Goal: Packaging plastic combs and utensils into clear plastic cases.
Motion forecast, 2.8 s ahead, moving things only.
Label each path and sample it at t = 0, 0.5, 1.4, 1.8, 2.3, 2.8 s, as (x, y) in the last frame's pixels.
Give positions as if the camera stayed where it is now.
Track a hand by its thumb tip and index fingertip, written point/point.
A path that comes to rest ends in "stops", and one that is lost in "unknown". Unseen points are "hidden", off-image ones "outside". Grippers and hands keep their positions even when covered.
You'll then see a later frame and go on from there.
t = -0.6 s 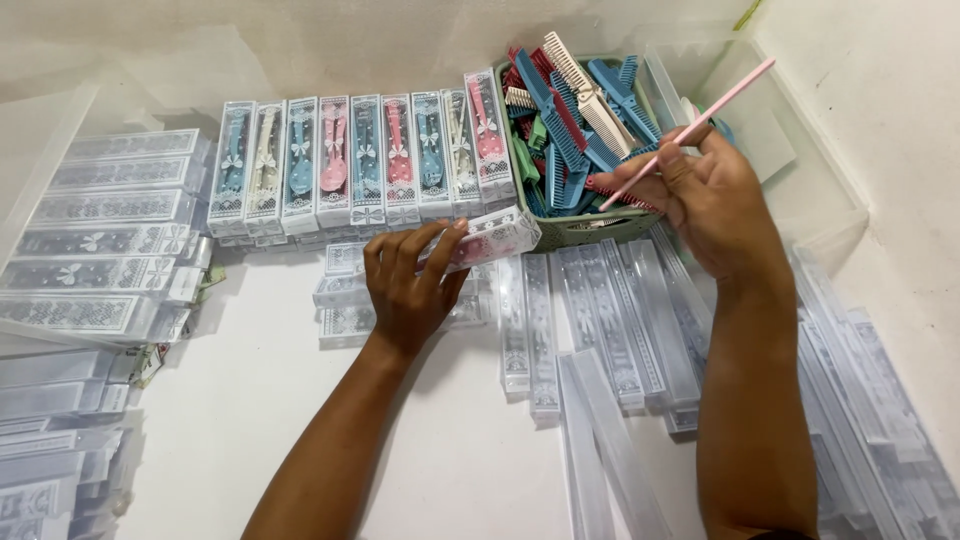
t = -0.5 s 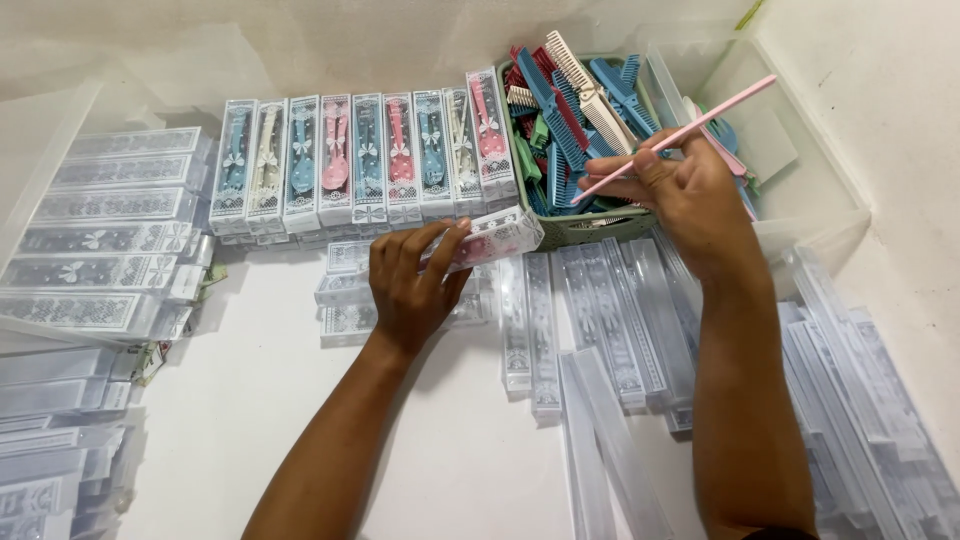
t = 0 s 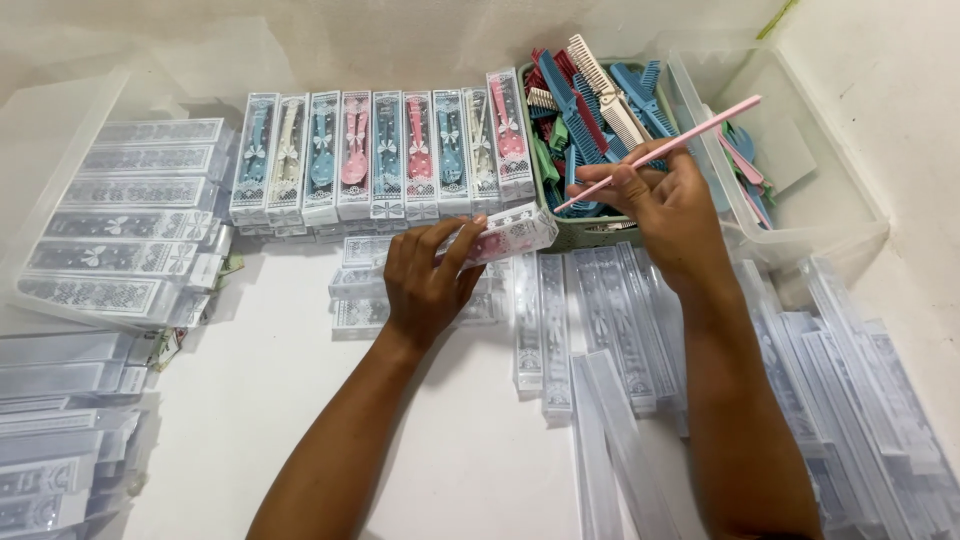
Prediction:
pink plastic chopstick: (657, 153) (593, 197) hidden hidden hidden hidden
right hand: (622, 164)/(626, 159) (559, 227)/(564, 215) (569, 233)/(579, 216) (564, 223)/(552, 241) (560, 218)/(552, 209) (564, 216)/(558, 195)

